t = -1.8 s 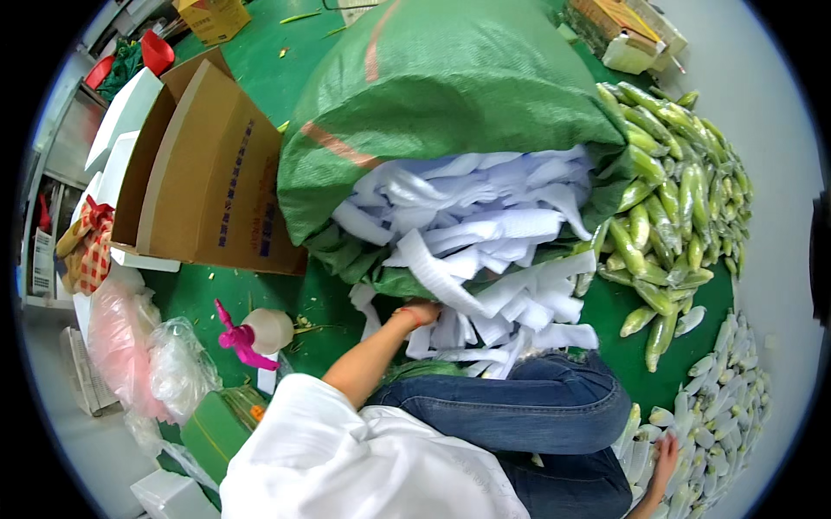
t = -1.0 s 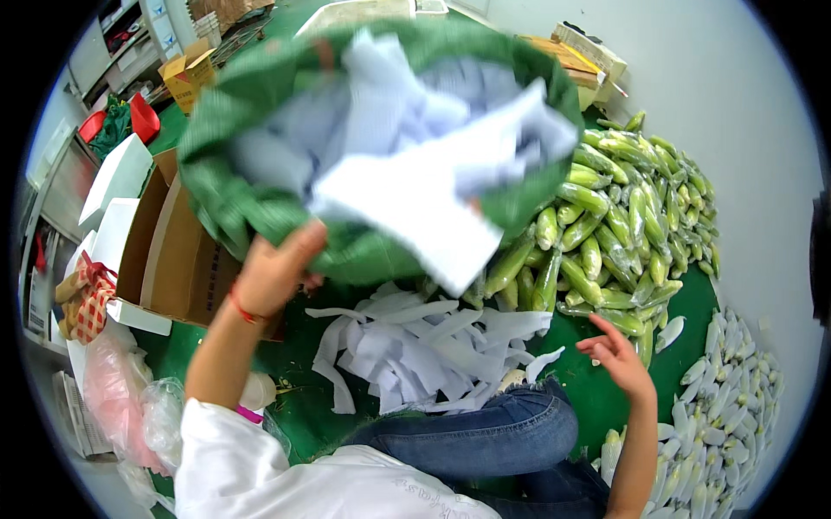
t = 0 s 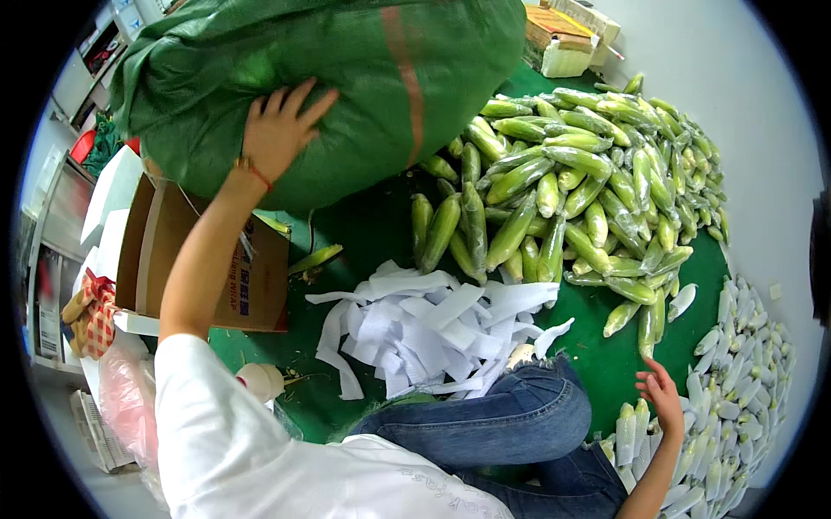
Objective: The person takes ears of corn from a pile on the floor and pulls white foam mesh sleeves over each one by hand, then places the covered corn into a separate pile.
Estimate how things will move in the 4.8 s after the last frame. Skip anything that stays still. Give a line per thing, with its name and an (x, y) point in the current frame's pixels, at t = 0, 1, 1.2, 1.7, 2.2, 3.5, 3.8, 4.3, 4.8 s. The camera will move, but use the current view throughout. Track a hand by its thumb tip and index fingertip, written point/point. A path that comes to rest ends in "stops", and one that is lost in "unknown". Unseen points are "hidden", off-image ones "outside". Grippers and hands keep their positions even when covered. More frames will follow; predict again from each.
green woven sack: (325, 91) (360, 131) stops
bunch of white foam sleeves: (431, 328) (431, 328) (431, 328) (431, 328) (451, 288) (479, 282) (491, 276) (494, 268) (494, 268)
white foam sleeve: hidden (421, 222) (407, 220) (332, 326) hidden hidden hidden hidden hidden
white foam sleeve: hidden hidden hidden hidden hidden hidden hidden (600, 368) (623, 350)
left hand: (313, 128)/(326, 93) (393, 214)/(397, 212) (406, 254)/(410, 245) (323, 343)/(306, 331) (478, 306)/(477, 298) (334, 395)/(332, 373) (521, 251)/(521, 237) (588, 364)/(587, 364) (615, 355)/(616, 348)
right hand: (648, 377)/(648, 360) (683, 417)/(683, 407) (676, 460)/(677, 450) (657, 482)/(654, 483) (657, 447)/(654, 438) (600, 481)/(604, 474) (629, 381)/(620, 370) (600, 357)/(603, 344) (613, 354)/(615, 348)

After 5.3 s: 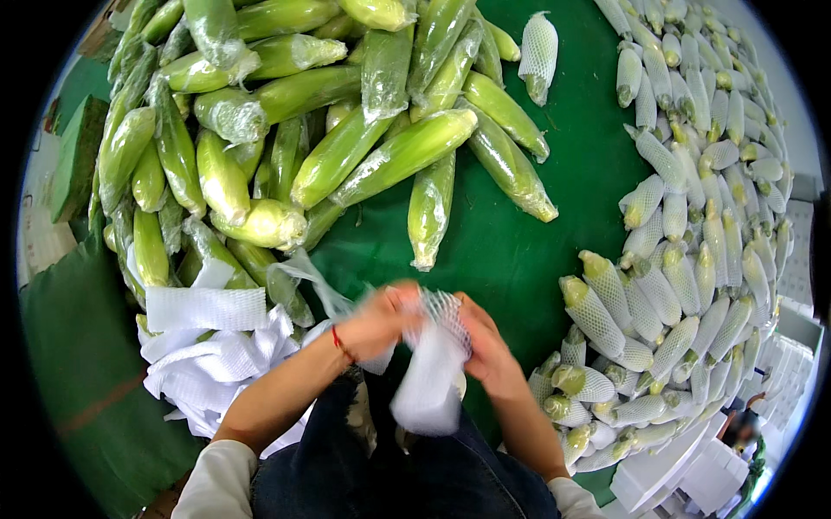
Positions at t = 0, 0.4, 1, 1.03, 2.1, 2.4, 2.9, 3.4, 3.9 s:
white foam sleeve: (432, 366) (470, 316) (467, 327) (463, 323) (548, 260) (565, 245) stops
ear of corn: (430, 211) (447, 241) (448, 284) (447, 282) (544, 254) (564, 248) stops
white foam sleeve: hidden hidden hidden hidden (449, 362) (436, 320) (453, 321) (424, 282) (419, 290)
ear of corn: (405, 156) (405, 156) (405, 156) (405, 156) (405, 156) (405, 156) (429, 240) (426, 246) (436, 298)
left hand: (426, 316)/(423, 308) (416, 269)/(431, 226) (425, 276)/(442, 268) (424, 270)/(439, 262) (464, 303)/(460, 303) (409, 291)/(409, 290) (405, 274)/(417, 246) (406, 233)/(414, 225) (396, 266)/(396, 257)
right hand: (453, 311)/(447, 310) (485, 272)/(473, 247) (495, 286)/(477, 290) (495, 281)/(477, 285) (559, 324)/(533, 303) (439, 290)/(431, 298) (449, 277)/(440, 250) (455, 234)/(447, 233) (436, 260)/(429, 271)

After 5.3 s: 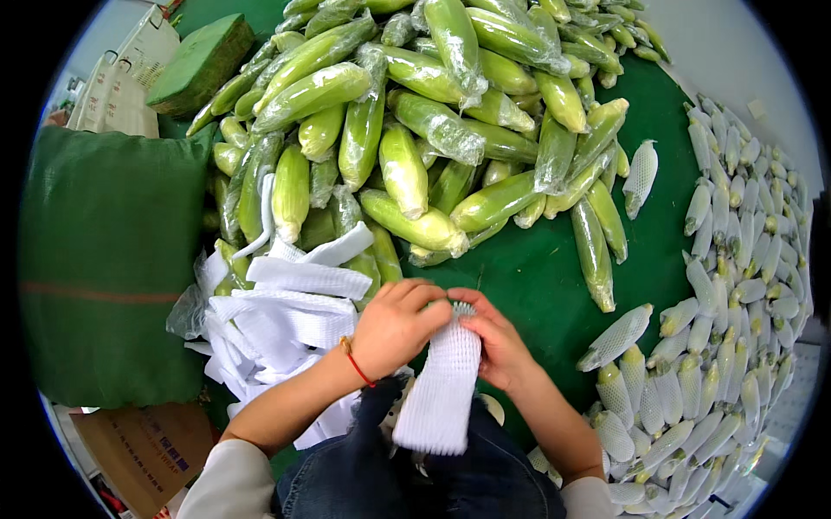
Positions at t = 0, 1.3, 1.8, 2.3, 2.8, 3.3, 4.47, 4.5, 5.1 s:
white foam sleeve: (439, 379) (463, 328) (553, 403) stops
ear of corn: (413, 222) (468, 334) (548, 398) stops
white foam sleeve: (309, 278) (309, 278) (379, 279) (435, 339) (431, 233) (438, 296) (573, 431) (577, 430) (605, 394)
ear of corn: (404, 169) (404, 169) (404, 169) (404, 169) (408, 173) (409, 240) (567, 422) (573, 423) (602, 392)
white foam sleeve: hidden hidden hidden hidden (404, 304) (404, 304) (404, 304) (409, 353) (460, 277)
left hand: (439, 316)/(435, 315) (449, 311)/(453, 307) (397, 262)/(396, 248) (427, 276)/(422, 277) (379, 221)/(392, 167) (390, 281)/(409, 232) (456, 369)/(475, 357) (454, 370)/(473, 361) (461, 297)/(453, 295)
right hand: (461, 316)/(451, 293) (485, 321)/(479, 315) (490, 368)/(500, 305) (447, 277)/(436, 282) (431, 223)/(440, 190) (443, 272)/(446, 263) (547, 423)/(548, 384) (550, 421)/(554, 381) (472, 320)/(460, 316)

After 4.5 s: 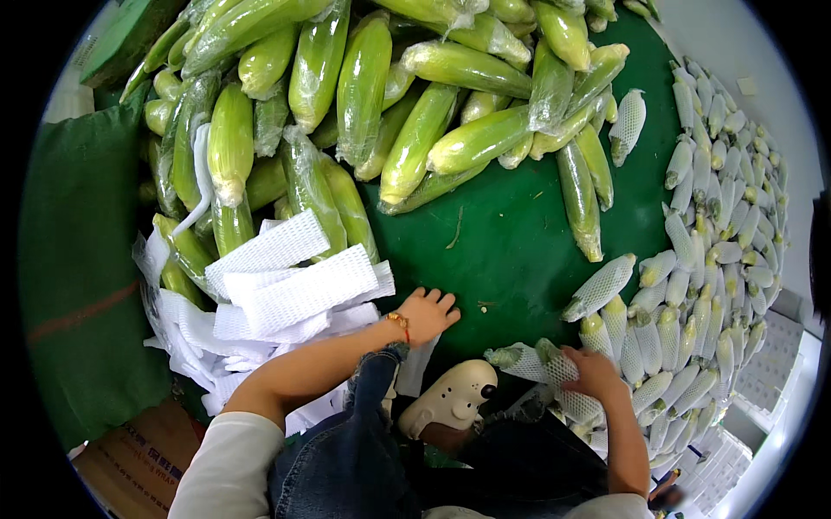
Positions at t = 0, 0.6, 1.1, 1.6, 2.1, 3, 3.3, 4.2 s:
white foam sleeve: (569, 387) (592, 347) stops
ear of corn: (564, 379) (588, 345) stops
white foam sleeve: (415, 363) (528, 281) (506, 164) (484, 251) (585, 418) hidden hidden hidden
ear of corn: (479, 140) (479, 140) (510, 126) (467, 268) (584, 413) hidden hidden hidden
white foam sleeve: hidden hidden hidden hidden hidden (420, 190) (449, 210) (482, 327)
ear of corn: (417, 143) (417, 143) (417, 143) (417, 143) (417, 143) (439, 116) (438, 145) (497, 338)
left hand: (433, 326)/(453, 315) (443, 251)/(434, 249) (472, 151)/(474, 124) (438, 237)/(431, 236) (416, 325)/(423, 321) (400, 172)/(404, 143) (406, 191)/(414, 152) (451, 303)/(452, 291)
right hand: (542, 379)/(542, 335) (456, 277)/(441, 272) (490, 157)/(513, 143) (457, 261)/(451, 249) (569, 401)/(561, 383) (433, 179)/(442, 136) (442, 178)/(442, 140) (476, 285)/(471, 264)

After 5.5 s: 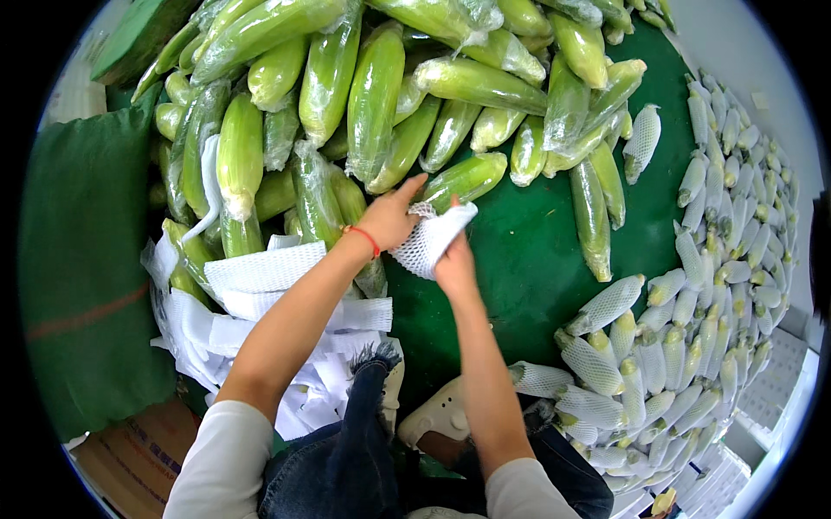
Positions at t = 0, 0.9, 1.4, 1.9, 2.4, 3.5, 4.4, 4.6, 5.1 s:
white foam sleeve: (431, 239) (442, 274) (427, 310) (527, 411) hidden hidden hidden hidden hidden
ear of corn: (461, 183) (441, 279) (429, 325) (503, 409) hidden hidden hidden hidden hidden
white foam sleeve: (266, 269) (266, 269) (266, 269) (266, 269) (358, 378) (398, 368) (582, 418) hidden hidden
ear of corn: (317, 201) (317, 201) (317, 201) (317, 201) (317, 201) (387, 323) (574, 416) hidden hidden
left hand: (413, 213)/(421, 184) (421, 253)/(426, 250) (407, 286)/(414, 280) (384, 313)/(405, 286) (376, 263)/(381, 252) (364, 325)/(383, 301) (411, 398)/(432, 385) (463, 369)/(493, 328) (438, 347)/(442, 329)
right hand: (428, 235)/(453, 200) (465, 270)/(454, 262) (449, 286)/(440, 286) (526, 419)/(494, 360) (503, 300)/(457, 261) (406, 333)/(408, 309) (583, 436)/(575, 394) (551, 402)/(565, 346) (452, 357)/(443, 294)

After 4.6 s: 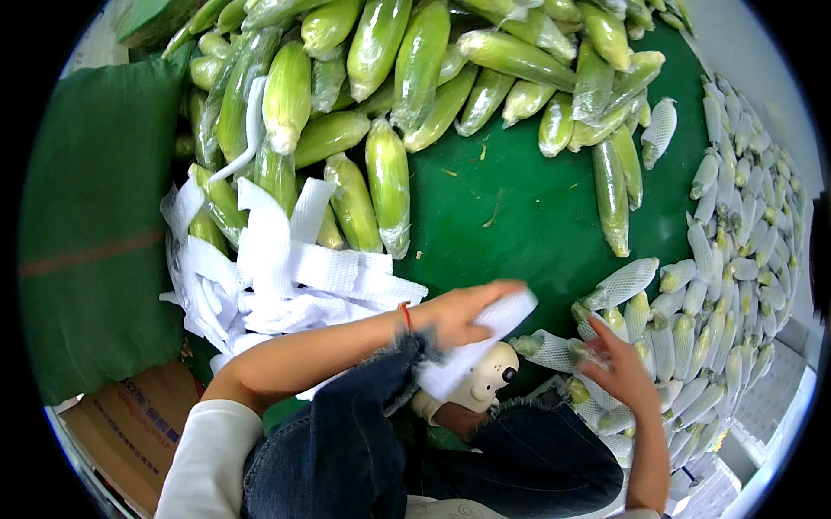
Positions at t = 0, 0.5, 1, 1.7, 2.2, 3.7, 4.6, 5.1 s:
white foam sleeve: (478, 343) (479, 347) (460, 367) (420, 212) (464, 260) hidden hidden hidden
ear of corn: (388, 187) (388, 187) (388, 187) (390, 162) (438, 247) hidden hidden hidden
white foam sleeve: hidden hidden hidden hidden hidden (459, 307) (376, 190) (459, 264)
ear of corn: (353, 204) (353, 204) (353, 204) (353, 204) (353, 204) (353, 204) (363, 189) (432, 253)
left hand: (496, 326)/(529, 283) (475, 297)/(478, 280) (452, 307)/(455, 286) (381, 174)/(376, 164) (408, 231)/(420, 216) (496, 229)/(492, 214) (345, 187)/(335, 162) (415, 237)/(422, 237)
right hand: (578, 369)/(593, 312) (488, 309)/(481, 245) (465, 322)/(463, 274) (432, 224)/(430, 207) (444, 237)/(449, 225) (602, 310)/(591, 264) (381, 181)/(378, 175) (476, 252)/(469, 243)

